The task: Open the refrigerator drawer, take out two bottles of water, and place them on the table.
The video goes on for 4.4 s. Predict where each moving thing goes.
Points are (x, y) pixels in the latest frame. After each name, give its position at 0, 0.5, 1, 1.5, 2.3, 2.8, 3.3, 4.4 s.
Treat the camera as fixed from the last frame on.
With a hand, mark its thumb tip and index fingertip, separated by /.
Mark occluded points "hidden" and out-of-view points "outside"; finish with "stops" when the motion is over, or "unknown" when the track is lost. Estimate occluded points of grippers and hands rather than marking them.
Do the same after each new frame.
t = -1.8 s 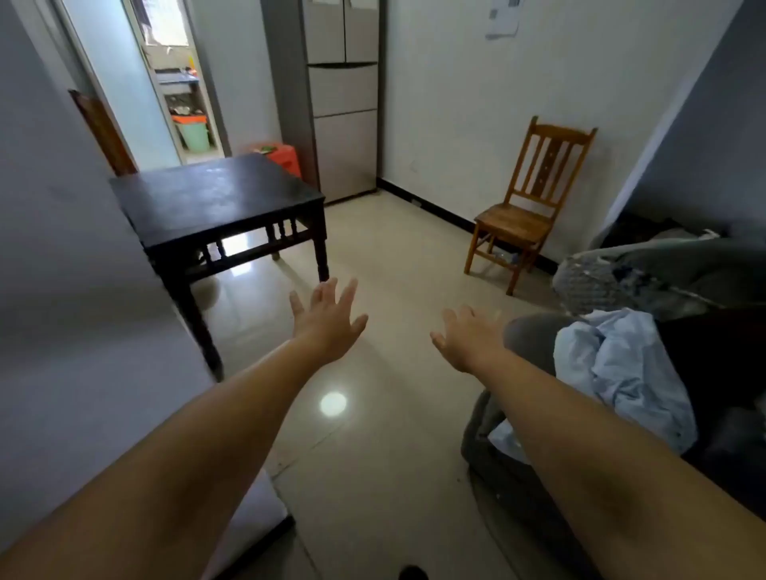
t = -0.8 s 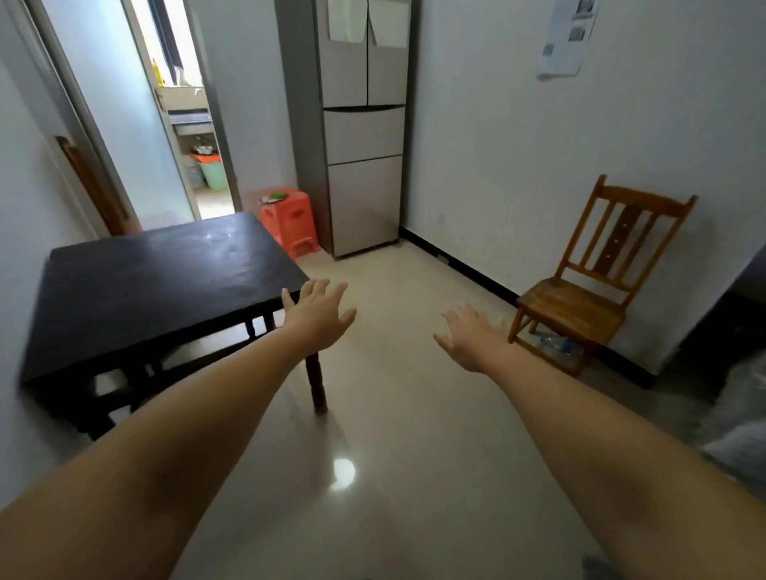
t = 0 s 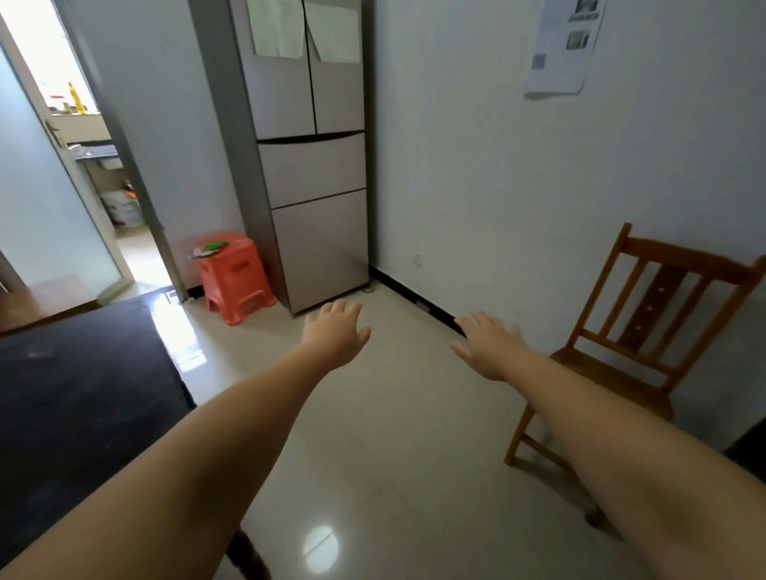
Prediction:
refrigerator compartment door: (314, 170) (314, 170) (314, 170) (314, 170) (314, 170) (321, 169) (330, 171) (400, 190)
left hand: (369, 326)/(357, 304) (361, 264)/(352, 259) (335, 217)/(326, 220) (317, 191)/(309, 191) (272, 158)/(256, 161) (268, 155)/(262, 159) (294, 157)/(292, 163) (406, 152)/(413, 139)
right hand: (453, 341)/(459, 319) (407, 271)/(410, 261) (363, 221)/(367, 215) (344, 188)/(346, 188) (293, 149)/(292, 144) (286, 153)/(286, 148) (313, 151)/(309, 150) (417, 150)/(420, 140)

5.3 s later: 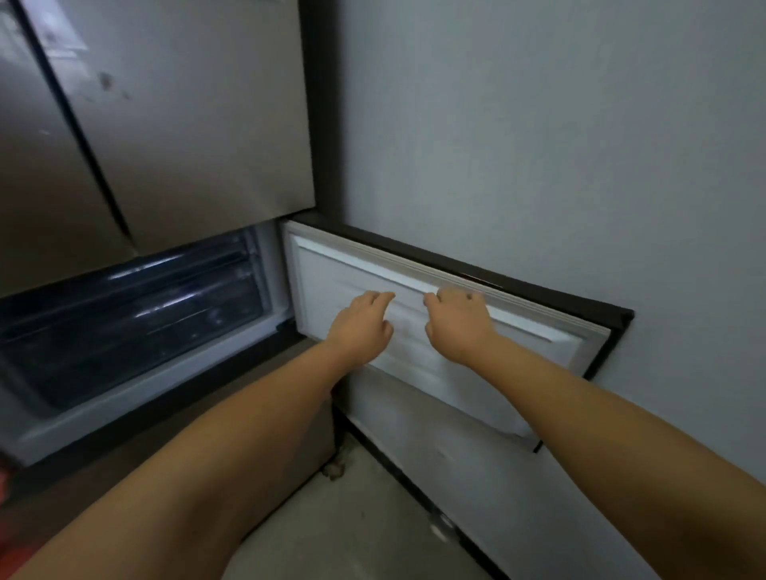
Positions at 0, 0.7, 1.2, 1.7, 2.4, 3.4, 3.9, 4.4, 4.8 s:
refrigerator compartment door: (425, 335) (395, 299) stops
clear plastic drawer: (144, 323) (144, 323) (173, 335) (197, 355) (208, 373) (188, 386) stops
water bottle with red and white label: hidden hidden hidden (101, 384) (101, 384) (97, 398) (90, 392) (157, 351) (290, 367)
water bottle with red and white label: hidden hidden hidden (161, 351) (161, 351) (168, 369) (167, 349) (236, 318) (372, 349)
left hand: (388, 318)/(391, 289) (96, 351)/(107, 347) (75, 343)/(85, 323) (119, 419)/(122, 406) (140, 456)/(155, 441) (147, 396)/(144, 383) (140, 384)/(139, 380) (201, 331)/(197, 322) (322, 363)/(297, 327)
right hand: (434, 316)/(430, 299) (208, 304)/(201, 305) (210, 291)/(208, 292) (253, 346)/(244, 344) (262, 369)/(256, 369) (143, 361)/(201, 343) (158, 341)/(173, 349) (233, 285)/(233, 305) (345, 350)/(374, 306)

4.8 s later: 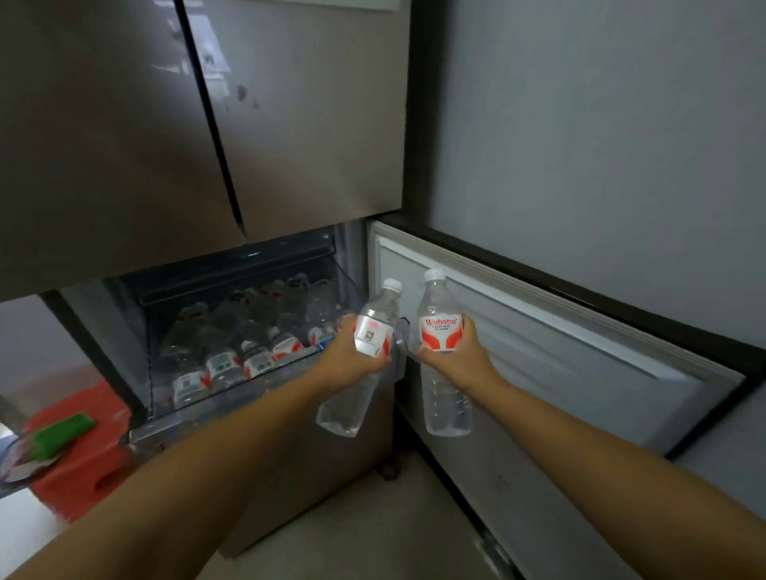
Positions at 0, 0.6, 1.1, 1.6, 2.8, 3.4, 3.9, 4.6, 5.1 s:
water bottle with red and white label: (361, 359) (474, 451) outside hidden hidden hidden hidden hidden hidden
water bottle with red and white label: (443, 354) (562, 508) outside hidden hidden hidden hidden hidden hidden
left hand: (391, 361)/(371, 322) (496, 477)/(498, 429) outside unknown
right hand: (415, 352)/(450, 312) (529, 493)/(577, 464) outside unknown

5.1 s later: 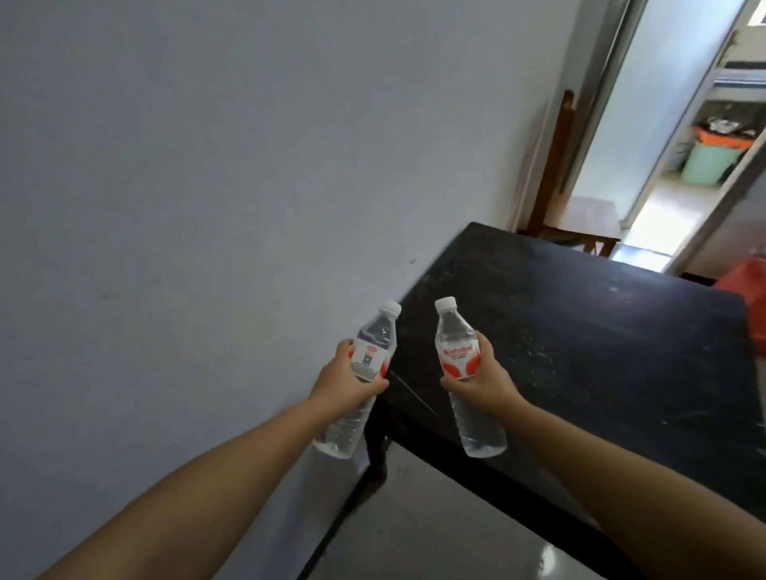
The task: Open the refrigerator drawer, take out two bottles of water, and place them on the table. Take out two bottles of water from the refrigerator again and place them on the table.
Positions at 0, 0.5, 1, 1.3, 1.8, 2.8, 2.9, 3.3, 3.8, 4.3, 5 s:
water bottle with red and white label: (360, 379) (452, 290) (481, 235) (488, 214) (483, 217) (484, 220) (484, 220) (484, 220) hidden hidden hidden
water bottle with red and white label: (467, 378) (545, 313) (543, 241) (538, 227) (541, 229) (540, 233) (540, 233) (540, 233) hidden hidden hidden
left hand: (387, 381)/(359, 343) (468, 304)/(454, 281) (489, 250)/(480, 231) (497, 229)/(487, 210) (494, 232)/(478, 212) (441, 264)/(438, 265) (429, 270)/(425, 274) (361, 343)/(359, 347) (216, 498)/(213, 504) outside unknown
right hand: (440, 380)/(465, 331) (522, 315)/(548, 298) (524, 252)/(552, 233) (520, 236)/(550, 222) (521, 238)/(552, 223) (484, 260)/(486, 261) (471, 265)/(475, 271) (393, 326)/(404, 330) (252, 457)/(277, 444) outside unknown

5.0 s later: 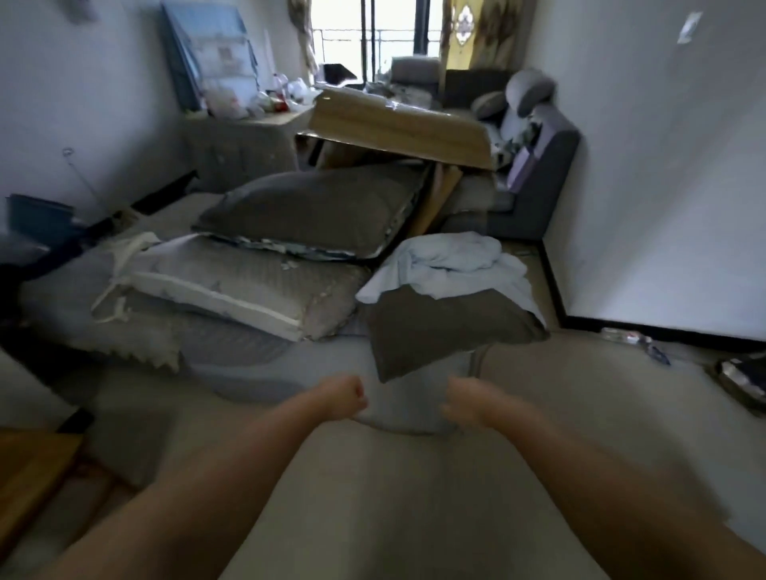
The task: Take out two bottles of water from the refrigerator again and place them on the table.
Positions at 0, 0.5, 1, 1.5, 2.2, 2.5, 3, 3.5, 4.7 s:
left hand: (365, 395)/(359, 397) (116, 424)/(112, 433) outside outside unknown
right hand: (438, 405)/(448, 388) (212, 379)/(223, 370) outside/(6, 370) outside unknown

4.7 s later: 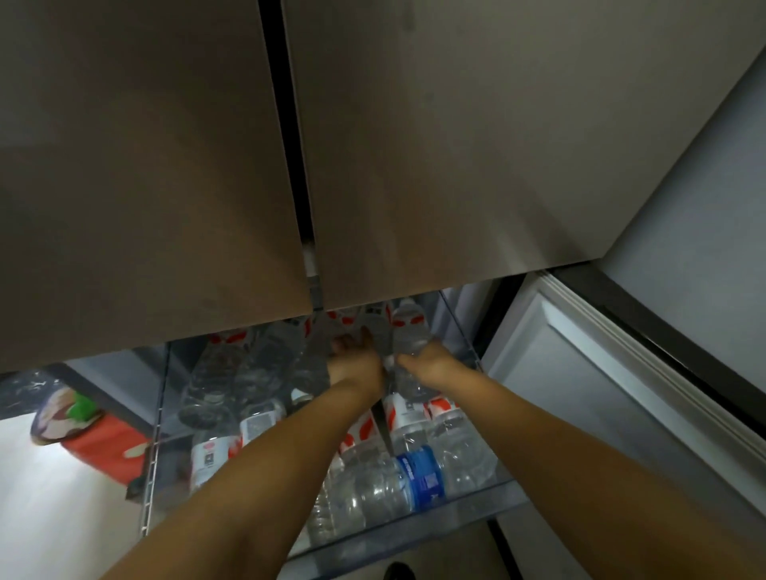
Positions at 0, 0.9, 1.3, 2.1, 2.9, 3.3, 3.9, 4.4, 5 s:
water bottle with red and white label: (373, 341) (348, 390) (355, 378) (337, 425) outside hidden hidden hidden hidden
water bottle with red and white label: (413, 347) (419, 378) (419, 368) (434, 423) outside hidden hidden hidden hidden
left hand: (386, 367)/(361, 324) (374, 411)/(343, 367) (387, 363)/(364, 361) (375, 410)/(368, 399) outside unknown
right hand: (393, 354)/(399, 358) (401, 387)/(428, 374) (384, 365)/(404, 347) (412, 389)/(418, 392) outside unknown

